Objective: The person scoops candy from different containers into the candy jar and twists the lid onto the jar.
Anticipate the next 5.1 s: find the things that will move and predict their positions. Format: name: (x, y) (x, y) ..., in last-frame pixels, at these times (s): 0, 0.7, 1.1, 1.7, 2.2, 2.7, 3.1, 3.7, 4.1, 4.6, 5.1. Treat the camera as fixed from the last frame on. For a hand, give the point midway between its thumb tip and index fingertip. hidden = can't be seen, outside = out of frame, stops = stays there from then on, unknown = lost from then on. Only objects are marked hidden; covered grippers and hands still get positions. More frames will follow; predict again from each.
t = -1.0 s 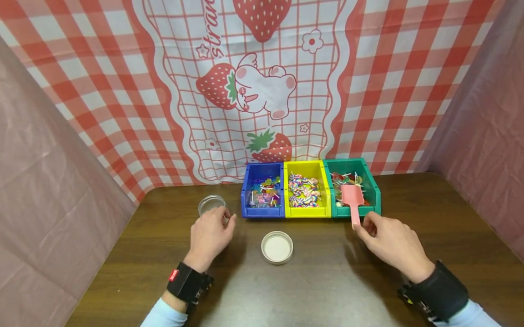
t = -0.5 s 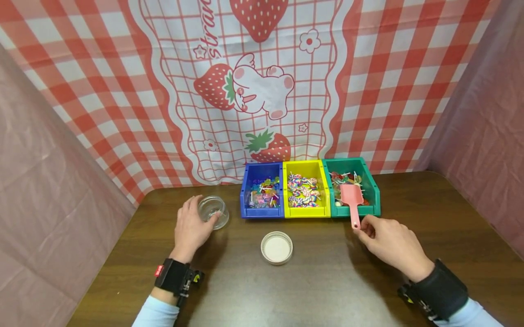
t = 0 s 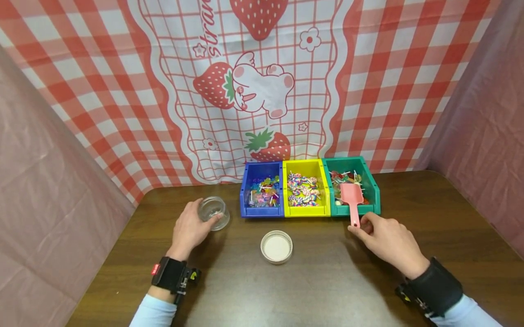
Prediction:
clear candy jar: (215, 213) (218, 221) (217, 228) (220, 244) (230, 263) (248, 278) (263, 283) (287, 283) (301, 283) (309, 279) (310, 280)
left hand: (217, 207) (222, 216) (224, 221) (225, 238) (237, 260) (255, 275) (271, 279) (296, 278) (308, 278) (315, 271) (254, 195)
right hand: (359, 228) (355, 207) (360, 209) (359, 211) (359, 207) stops

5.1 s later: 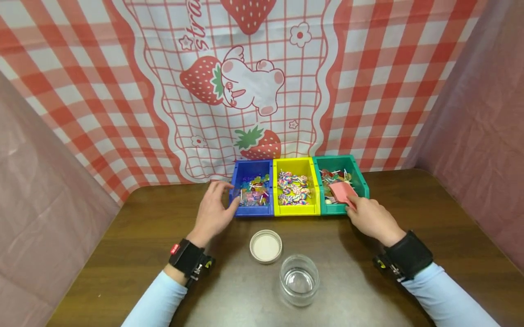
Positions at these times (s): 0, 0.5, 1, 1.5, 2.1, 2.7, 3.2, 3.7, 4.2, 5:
pink plastic scoop: (343, 193) (342, 193) (343, 193) (346, 190) (343, 180) (343, 183) (338, 185) (336, 184) stops
left hand: (243, 193) (241, 180) stops
right hand: (351, 205) (350, 206) (349, 204) (355, 194) (353, 182) (351, 179) (348, 181) (347, 179) (345, 183) (350, 181)

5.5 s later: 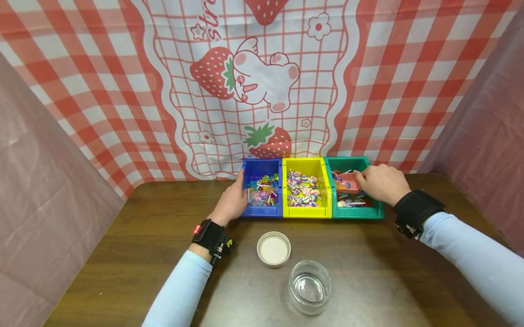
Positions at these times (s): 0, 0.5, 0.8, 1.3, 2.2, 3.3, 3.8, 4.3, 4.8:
pink plastic scoop: (347, 183) (350, 181) (353, 180) (357, 175) (336, 200) (323, 270) (320, 273) (319, 274) (330, 233)
right hand: (365, 183) (369, 182) (375, 181) (379, 178) (351, 199) (336, 257) (336, 260) (336, 261) (351, 224)

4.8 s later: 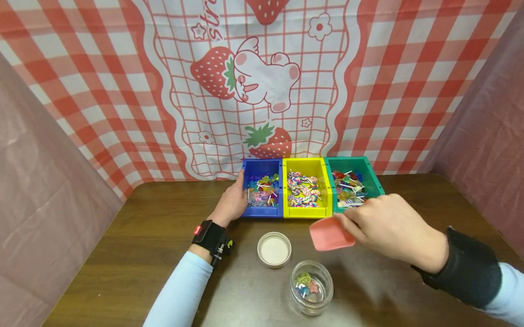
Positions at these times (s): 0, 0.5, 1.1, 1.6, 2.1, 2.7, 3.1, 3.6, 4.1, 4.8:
pink plastic scoop: (332, 233) (354, 183) (358, 187) (347, 189) (344, 185) (349, 183) (353, 180) (357, 176) (352, 176) (331, 228)
right hand: (353, 224) (375, 181) (371, 182) (362, 187) (357, 185) (366, 183) (372, 182) (376, 179) (372, 182) (347, 221)

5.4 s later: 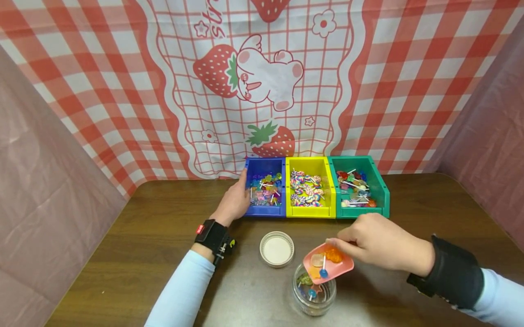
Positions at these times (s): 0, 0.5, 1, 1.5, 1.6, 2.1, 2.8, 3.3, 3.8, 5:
pink plastic scoop: (328, 263) (328, 267) (326, 270) (326, 270) (326, 269) (340, 212) (368, 174) (360, 178) (362, 182) (346, 179)
right hand: (343, 251) (347, 253) (342, 257) (340, 258) (342, 256) (360, 207) (383, 173) (372, 175) (372, 181) (359, 180)

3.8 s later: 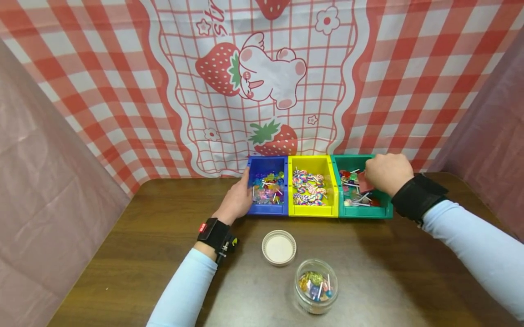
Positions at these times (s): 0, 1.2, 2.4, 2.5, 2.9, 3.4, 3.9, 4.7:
pink plastic scoop: (365, 182) (349, 179) (353, 179) (355, 180) (358, 178) (360, 176) (358, 179) (365, 173)
right hand: (375, 180) (363, 179) (367, 179) (369, 180) (375, 180) (379, 177) (377, 180) (385, 178)

